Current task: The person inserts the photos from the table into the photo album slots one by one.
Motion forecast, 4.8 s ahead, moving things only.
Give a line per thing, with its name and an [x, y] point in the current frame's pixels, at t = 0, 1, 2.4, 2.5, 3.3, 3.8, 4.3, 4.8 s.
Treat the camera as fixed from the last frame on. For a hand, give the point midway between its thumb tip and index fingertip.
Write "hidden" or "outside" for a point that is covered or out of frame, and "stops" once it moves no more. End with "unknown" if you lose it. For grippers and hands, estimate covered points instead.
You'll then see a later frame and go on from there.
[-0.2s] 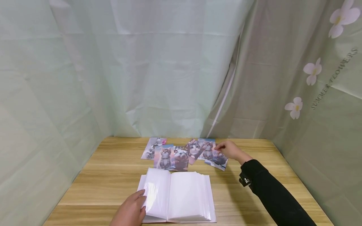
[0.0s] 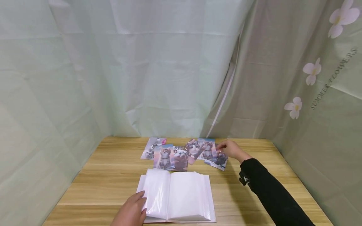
hamster photo with dark gray background: [219, 159] [219, 159] [222, 154] [222, 154] [230, 147] [215, 141] [188, 145] [177, 150]
left hand: [139, 207] [141, 210] [143, 210] [144, 209] [152, 209] [151, 211] stops
right hand: [214, 150] [219, 147] [225, 147] [226, 147] [234, 136] [219, 127] [192, 131] [181, 134]

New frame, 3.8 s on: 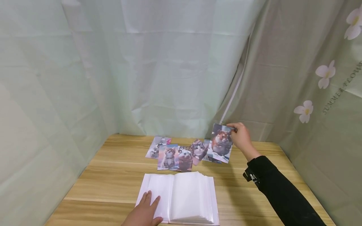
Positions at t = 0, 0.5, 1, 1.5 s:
hamster photo with dark gray background: [221, 143] [195, 146] [184, 151] [172, 149]
right hand: [225, 129] [198, 131] [186, 135] [178, 138]

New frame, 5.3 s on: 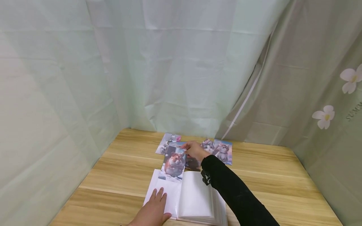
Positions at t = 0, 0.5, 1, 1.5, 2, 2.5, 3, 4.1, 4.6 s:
hamster photo with dark gray background: [174, 164] [171, 169] [170, 175] [170, 178] [169, 181] [168, 185] [168, 188] stops
right hand: [176, 152] [173, 156] [172, 161] [171, 164] [169, 167] [169, 169] [167, 172] [167, 172] [176, 162]

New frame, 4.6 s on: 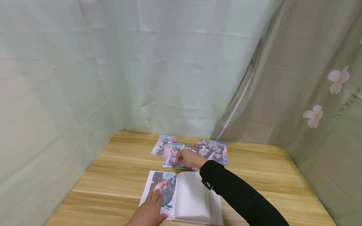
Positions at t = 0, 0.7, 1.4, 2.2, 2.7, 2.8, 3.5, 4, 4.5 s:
kitten photo with pink and blue sky: [218, 153] [218, 153] [218, 153] [218, 152] [218, 152] [218, 152] [224, 156] [229, 155] [223, 153]
left hand: [158, 207] [158, 207] [157, 207] [158, 207] [158, 207] [158, 207] [158, 207] [161, 199] [182, 199]
right hand: [172, 163] [205, 150] [220, 157] [217, 158] [217, 159] [217, 159] [225, 163] [232, 164] [226, 162]

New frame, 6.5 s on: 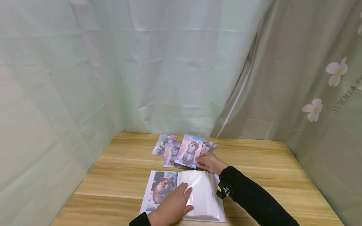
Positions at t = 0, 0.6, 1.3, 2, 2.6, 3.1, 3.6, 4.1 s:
kitten photo with pink and blue sky: [190, 151] [191, 153] [195, 154] [194, 155] [194, 155] [194, 155] [193, 157] [194, 161]
right hand: [190, 160] [191, 163] [198, 164] [197, 163] [198, 163] [198, 163] [198, 165] [198, 169]

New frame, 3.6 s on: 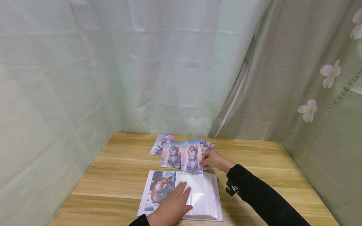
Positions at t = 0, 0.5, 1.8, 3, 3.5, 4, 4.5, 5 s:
kitten photo with pink and blue sky: [191, 157] [192, 160] [192, 164] [192, 174] [193, 177] [193, 177] [193, 177] [192, 182]
right hand: [196, 164] [196, 169] [194, 154] [195, 163] [196, 164] [189, 159] [187, 161] [187, 164]

